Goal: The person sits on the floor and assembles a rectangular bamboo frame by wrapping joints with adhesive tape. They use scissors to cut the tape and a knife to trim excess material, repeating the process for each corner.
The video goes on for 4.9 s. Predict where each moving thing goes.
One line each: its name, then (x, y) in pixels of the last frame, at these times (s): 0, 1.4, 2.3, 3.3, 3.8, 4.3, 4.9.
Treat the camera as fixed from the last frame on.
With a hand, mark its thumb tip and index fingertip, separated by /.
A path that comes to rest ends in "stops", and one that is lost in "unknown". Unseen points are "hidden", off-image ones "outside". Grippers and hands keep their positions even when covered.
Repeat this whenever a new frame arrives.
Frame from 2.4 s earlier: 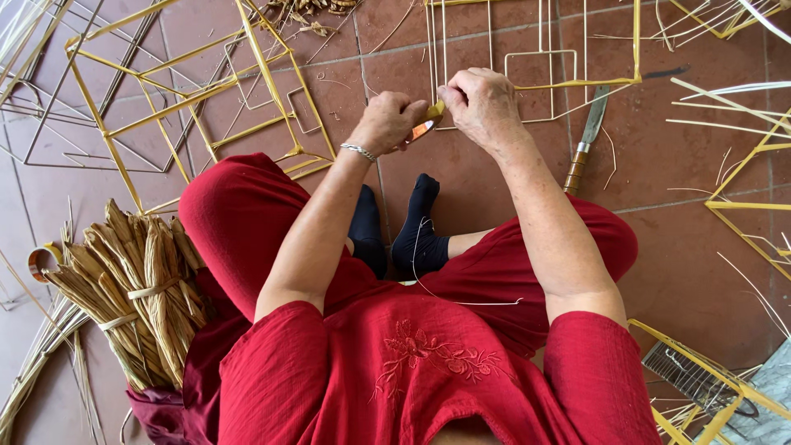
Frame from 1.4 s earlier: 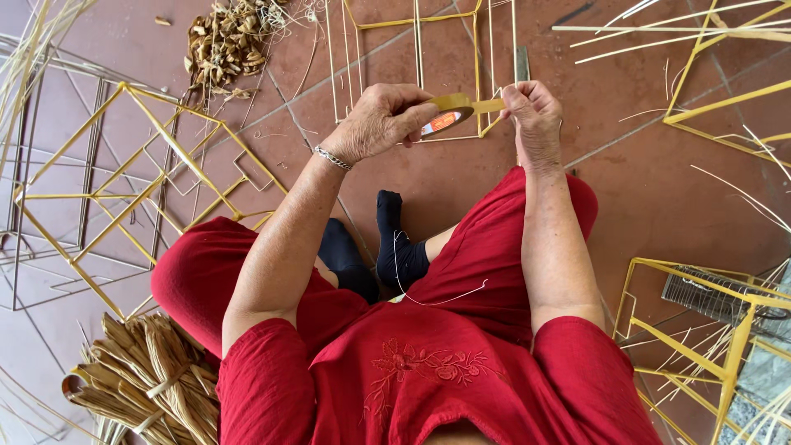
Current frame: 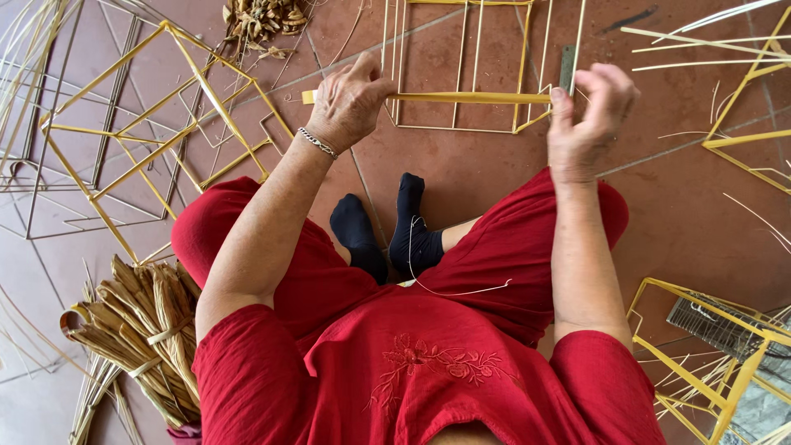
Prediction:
roll of yellow adhesive tape: (336, 98) (360, 116) (378, 115) (401, 109) (510, 112) (431, 99) (355, 60)
rectangular bamboo frame, partly taped: (470, 56) (487, 60) (494, 40) (505, 22) (492, 58) (500, 76) (504, 71)
left hand: (388, 90)/(395, 90) (424, 110)/(406, 105) (390, 129)/(375, 83) (416, 118)/(403, 118) (518, 128)/(509, 103) (465, 97)/(447, 91) (404, 70)/(368, 58)
right hand: (558, 91)/(577, 85) (483, 95)/(494, 96) (415, 100)/(423, 100) (456, 40)/(459, 51) (578, 106)/(564, 112) (564, 117)/(563, 120) (571, 113)/(572, 120)

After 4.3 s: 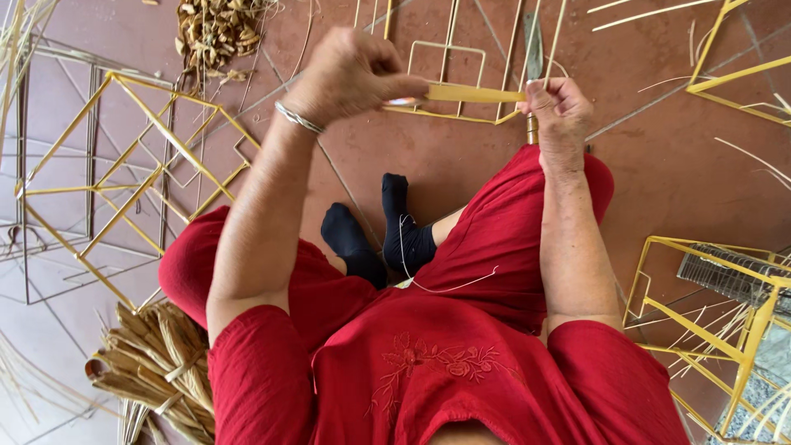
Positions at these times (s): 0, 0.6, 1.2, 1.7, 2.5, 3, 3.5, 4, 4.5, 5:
roll of yellow adhesive tape: (386, 91) (310, 64) (317, 88) (349, 125) (349, 125) (352, 127) (355, 128) (373, 130) (399, 140) (394, 127)
rectangular bamboo frame, partly taped: (460, 52) (463, 46) (466, 41) (447, 39) (435, 30) (444, 36) (456, 35) (463, 39) (469, 24) (461, 10)
left hand: (419, 84)/(402, 80) (362, 65)/(323, 59) (378, 86)/(370, 81) (407, 122)/(404, 118) (413, 128)/(395, 124) (416, 125)/(398, 122) (417, 116)/(399, 116) (392, 135)/(370, 103) (403, 119)/(395, 128) (387, 114)/(384, 147)
right hand: (533, 82)/(533, 86) (539, 78)/(542, 84) (550, 55)/(571, 45) (493, 70)/(489, 81) (542, 40)/(536, 50) (510, 60)/(503, 74) (465, 73)/(461, 81) (471, 66)/(462, 76) (462, 70)/(471, 89) (396, 80)/(413, 96)

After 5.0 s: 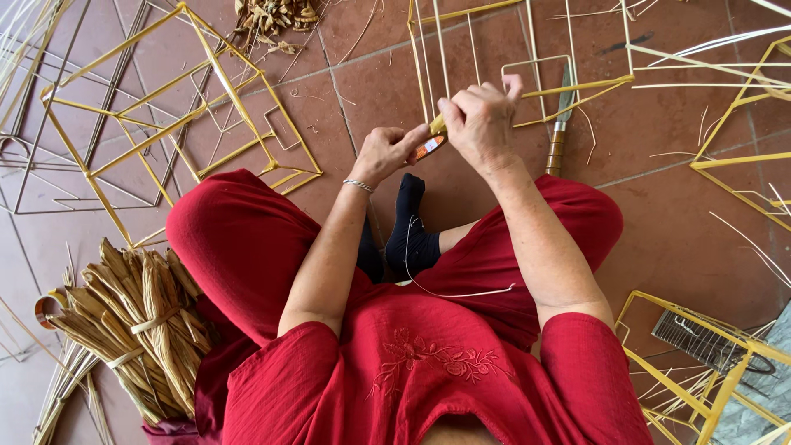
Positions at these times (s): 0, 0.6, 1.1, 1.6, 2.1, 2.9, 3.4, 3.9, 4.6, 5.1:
roll of yellow adhesive tape: (426, 141) (490, 122) (433, 128) (341, 118) (337, 119) (358, 130) (373, 134) (391, 137) (382, 138) (413, 146)
rectangular bamboo frame, partly taped: (519, 52) (467, 69) (463, 80) (466, 77) (469, 79) (468, 71) (464, 65) (462, 56) (466, 72) (468, 67)
black-handled scissors: (598, 288) (598, 288) (598, 288) (598, 288) (598, 288) (598, 288) (598, 288) (598, 288) (598, 288) (565, 270)
left hand: (425, 127)/(411, 157) (493, 112)/(496, 117) (449, 117)/(431, 130) (378, 106)/(344, 98) (381, 110)/(338, 104) (425, 135)/(407, 129) (437, 145)/(428, 133) (455, 144)/(441, 141) (441, 146)/(433, 141) (448, 126)/(453, 109)
right hand: (444, 98)/(455, 117) (560, 103)/(542, 109) (541, 117)/(540, 113) (546, 110)/(545, 109) (549, 112)/(548, 112) (578, 73)/(596, 75) (531, 90)/(533, 90) (521, 89)/(527, 81) (504, 165)/(509, 153) (538, 274)/(555, 268)

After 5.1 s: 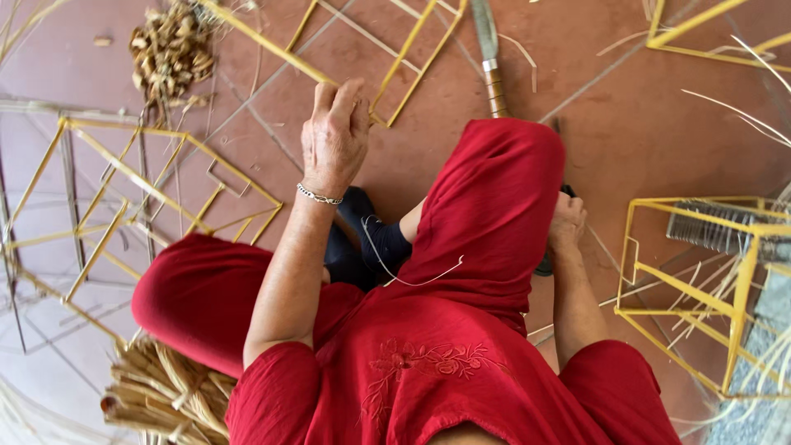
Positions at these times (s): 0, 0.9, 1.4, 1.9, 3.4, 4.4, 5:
roll of yellow adhesive tape: (336, 138) (382, 125) (380, 134) (382, 130) (302, 124) (352, 17) (342, 137)
rectangular bamboo frame, partly taped: (352, 35) (377, 24) (380, 18) (384, 8) (367, 7) (377, 62) (361, 23)
black-handled scissors: (562, 192) (599, 104) (468, 142) (442, 134) (565, 204) stops
left hand: (362, 103)/(358, 84) (381, 106)/(375, 102) (378, 104)/(383, 109) (381, 104)/(384, 109) (355, 100)/(346, 99) outside (347, 103)/(344, 95)
right hand: (539, 205)/(554, 192) (623, 150)/(596, 111) (496, 143)/(473, 145) (450, 145)/(443, 127) (595, 134)/(603, 127) (456, 68)/(439, 74) outside

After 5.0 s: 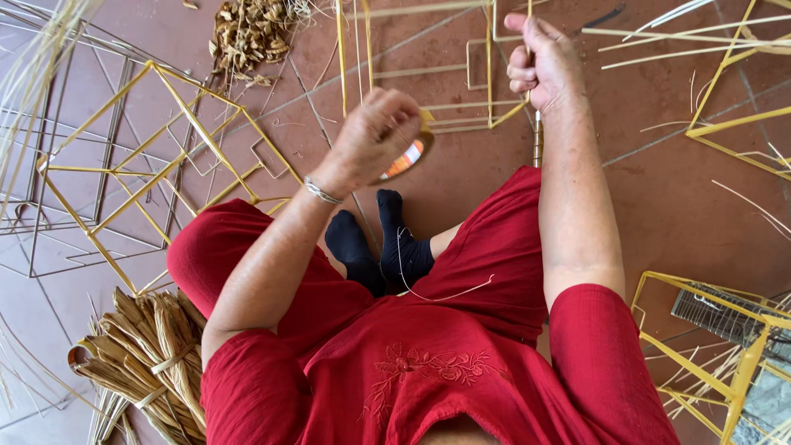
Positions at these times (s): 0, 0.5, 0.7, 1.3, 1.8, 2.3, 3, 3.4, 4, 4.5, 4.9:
roll of yellow adhesive tape: (403, 155) (445, 160) (456, 157) (468, 153) (464, 138) (411, 143) (311, 129) (307, 139) (318, 143) (377, 165) (378, 166)
rectangular bamboo frame, partly taped: (435, 59) (422, 79) (422, 79) (422, 79) (421, 75) (424, 69) (434, 73) (434, 71) (433, 71) (437, 64) (440, 67)
left hand: (417, 127)/(416, 118) (450, 138)/(458, 133) (459, 146)/(463, 140) (462, 186)/(472, 146) (475, 145)/(473, 121) (425, 139)/(426, 118) (353, 124)/(323, 124) (353, 116)/(348, 116) (371, 137)/(375, 128) (434, 162)/(426, 160) (439, 165)/(425, 157)
right hand: (530, 17)/(510, 23) (483, 146)/(491, 130) (477, 145)/(489, 139) (528, 121)/(533, 128) (527, 106)/(529, 109) (526, 97)/(543, 87) (538, 90)/(545, 88) (530, 90)/(519, 94) (529, 84)/(535, 87) (553, 56)/(578, 36) (494, 105)/(494, 101)

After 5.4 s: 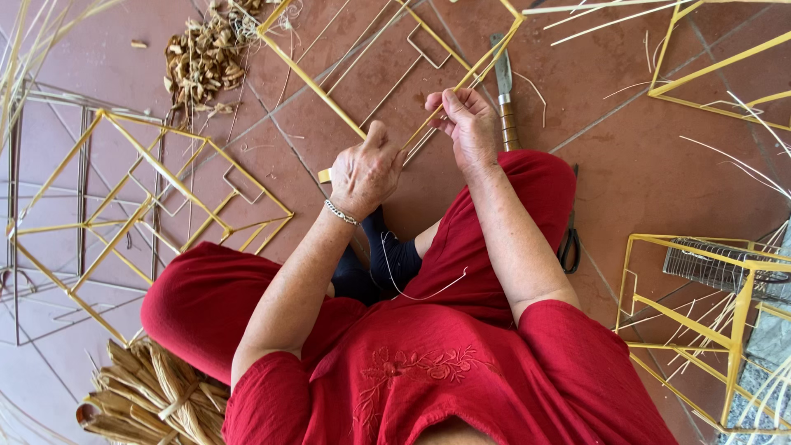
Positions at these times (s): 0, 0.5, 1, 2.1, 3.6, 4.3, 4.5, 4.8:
roll of yellow adhesive tape: (347, 172) (349, 180) (371, 179) (383, 180) (386, 191) (363, 189) (353, 179) (363, 174)
rectangular bamboo frame, partly taped: (386, 62) (383, 68) (391, 81) (409, 78) (411, 77) (397, 73) stops
black-handled scissors: (572, 229) (572, 229) (572, 229) (575, 197) (432, 199) (574, 230) (576, 242) hidden
left hand: (403, 156)/(391, 158) (398, 158)/(391, 158) (392, 161)/(367, 138) (391, 164)/(388, 162) (393, 173)/(389, 173) (363, 173)/(358, 173) (358, 167)/(355, 166) (368, 165)/(364, 161)
right hand: (449, 92)/(446, 99) (490, 41)/(485, 58) (575, 190)/(585, 189) (599, 202)/(624, 193) (464, 219)/(456, 186) (557, 219)/(582, 201) (580, 192)/(592, 202) (464, 153)/(463, 144)

